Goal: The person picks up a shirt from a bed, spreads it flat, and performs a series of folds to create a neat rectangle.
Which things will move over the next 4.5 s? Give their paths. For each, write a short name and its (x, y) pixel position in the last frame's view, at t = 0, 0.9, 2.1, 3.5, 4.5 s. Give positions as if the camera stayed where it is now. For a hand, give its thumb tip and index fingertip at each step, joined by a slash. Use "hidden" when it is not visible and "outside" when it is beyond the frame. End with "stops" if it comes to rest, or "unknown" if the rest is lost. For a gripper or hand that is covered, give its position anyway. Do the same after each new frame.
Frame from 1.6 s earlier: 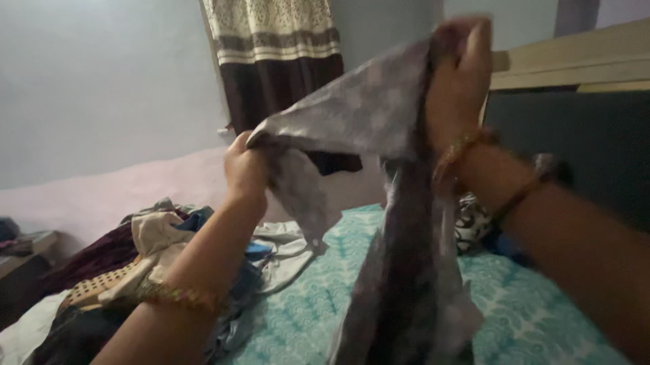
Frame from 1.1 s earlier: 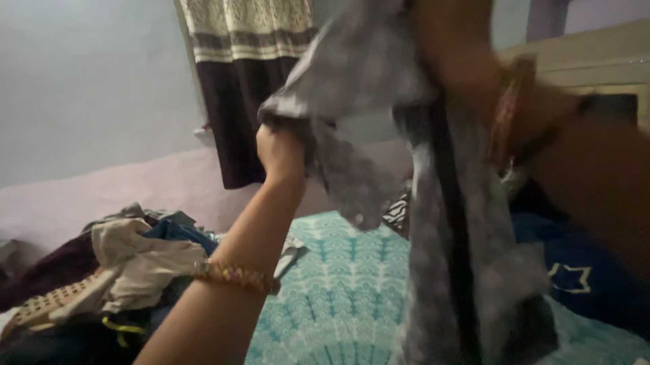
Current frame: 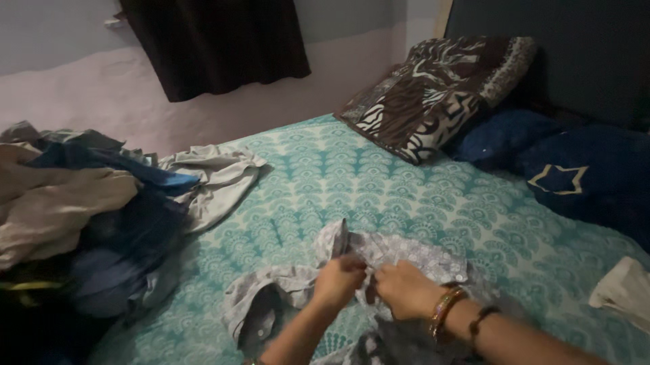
grey patterned button-up shirt: (391, 309) (412, 299) (541, 166) hidden hidden
left hand: (359, 273)/(361, 264) (404, 268)/(408, 246) (399, 254)/(403, 210) unknown
right hand: (393, 299)/(380, 301) (400, 216)/(379, 208) outside outside unknown

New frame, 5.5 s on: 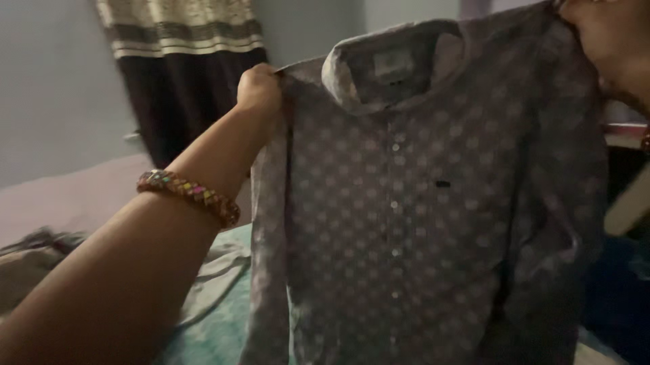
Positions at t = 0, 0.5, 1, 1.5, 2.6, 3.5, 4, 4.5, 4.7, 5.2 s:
grey patterned button-up shirt: (411, 233) (525, 183) (589, 230) (455, 256) (337, 343) (337, 343) (342, 364) outside outside outside
left hand: (274, 71)/(286, 77) outside (425, 85)/(436, 86) (332, 149)/(341, 154) (204, 276)/(217, 267) outside outside outside outside outside
right hand: (566, 14)/(554, 29) outside outside (403, 175)/(398, 188) (176, 355)/(173, 361) outside outside outside outside outside

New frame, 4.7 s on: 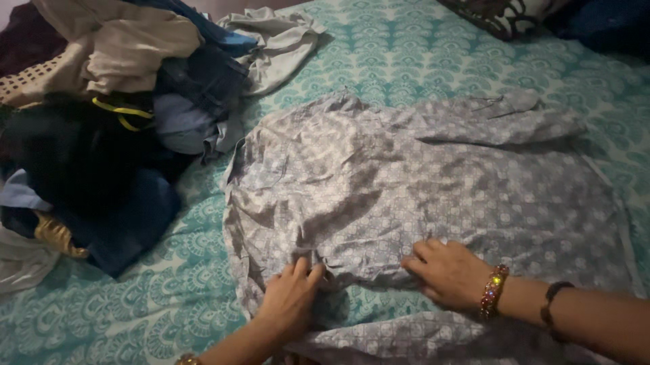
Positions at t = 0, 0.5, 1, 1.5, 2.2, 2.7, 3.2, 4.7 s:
grey patterned button-up shirt: (418, 203) (418, 212) (421, 211) (398, 198) (381, 195) (364, 194) (358, 193) (394, 179)
left hand: (309, 305)/(318, 268) (296, 266)/(298, 263) (235, 246)/(216, 232) (221, 257)/(221, 258) (240, 230)/(239, 232) (247, 218)/(252, 224) (242, 235)/(244, 235) (333, 142)/(328, 133)
right hand: (425, 286)/(407, 263) (433, 282)/(436, 272) (416, 286)/(414, 277) (303, 259)/(298, 247) (305, 140)/(298, 129) (298, 132)/(300, 133) (305, 106)/(309, 116) (456, 130)/(463, 118)

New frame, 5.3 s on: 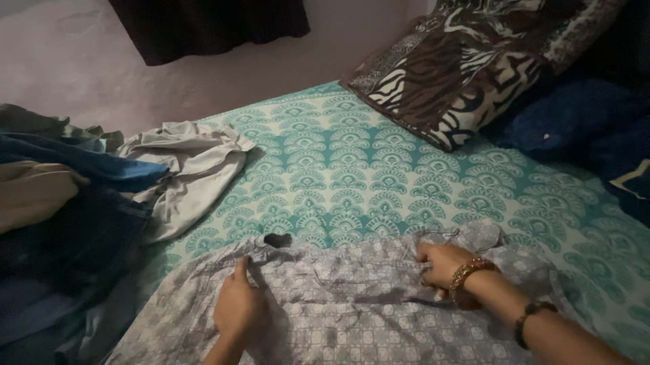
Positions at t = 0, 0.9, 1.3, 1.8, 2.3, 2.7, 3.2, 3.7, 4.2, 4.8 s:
grey patterned button-up shirt: (350, 330) (353, 329) (368, 322) (344, 337) (332, 339) (334, 325) (318, 325) (313, 320) (324, 320) (392, 332)
left hand: (256, 292)/(245, 258) (257, 285)/(253, 268) (261, 281)/(253, 269) (272, 277)/(274, 255) (291, 272)/(290, 251) (321, 272)/(313, 249) (300, 261)/(305, 251) (268, 235)/(268, 236) (298, 242)/(301, 237) (382, 239)/(382, 232)
right hand: (427, 278)/(423, 263) (436, 240)/(420, 226) (417, 173)/(420, 177) (361, 245)/(357, 231) (325, 245)/(325, 226) (329, 233)/(337, 213) (322, 243)/(325, 231) (336, 242)/(343, 235) (393, 232)/(400, 231) (499, 234)/(496, 232)

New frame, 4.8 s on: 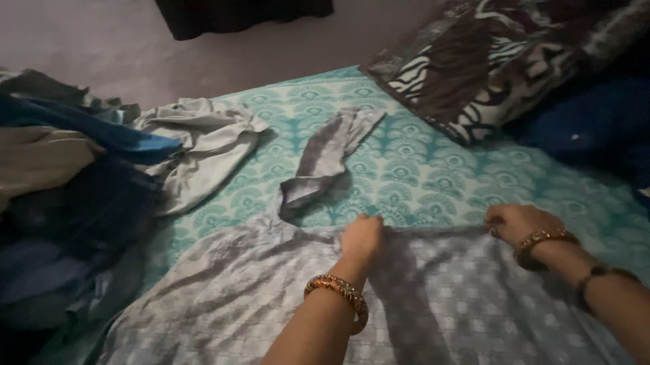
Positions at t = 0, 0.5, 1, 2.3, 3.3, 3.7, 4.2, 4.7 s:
grey patterned button-up shirt: (381, 319) (329, 322) (341, 339) (333, 318) (339, 321) (343, 309) (337, 317) (345, 336)
left hand: (378, 229)/(379, 223) (416, 237)/(417, 229) (477, 303)/(489, 287) (576, 326)/(537, 317) (578, 349)/(562, 302) (592, 355)/(588, 337) outside outside
right hand: (494, 232)/(492, 229) (533, 247)/(535, 238) (540, 326)/(559, 301) (578, 315)/(579, 296) (520, 265)/(536, 244) (546, 297)/(545, 282) (546, 324)/(561, 298) outside

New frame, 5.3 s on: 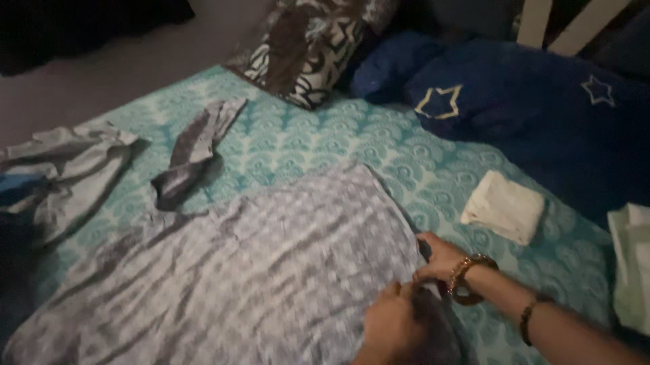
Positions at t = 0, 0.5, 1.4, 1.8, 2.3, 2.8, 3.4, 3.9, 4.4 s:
grey patterned button-up shirt: (244, 284) (242, 309) (260, 305) (256, 308) (259, 310) (253, 322) (253, 316) (251, 315) (259, 301)
left hand: (427, 306)/(417, 287) outside/(423, 343) outside outside outside outside outside outside outside
right hand: (418, 278)/(420, 241) (431, 328)/(430, 269) (463, 361)/(468, 335) (468, 346)/(469, 324) (486, 339)/(481, 320) (427, 361)/(411, 339) outside outside outside

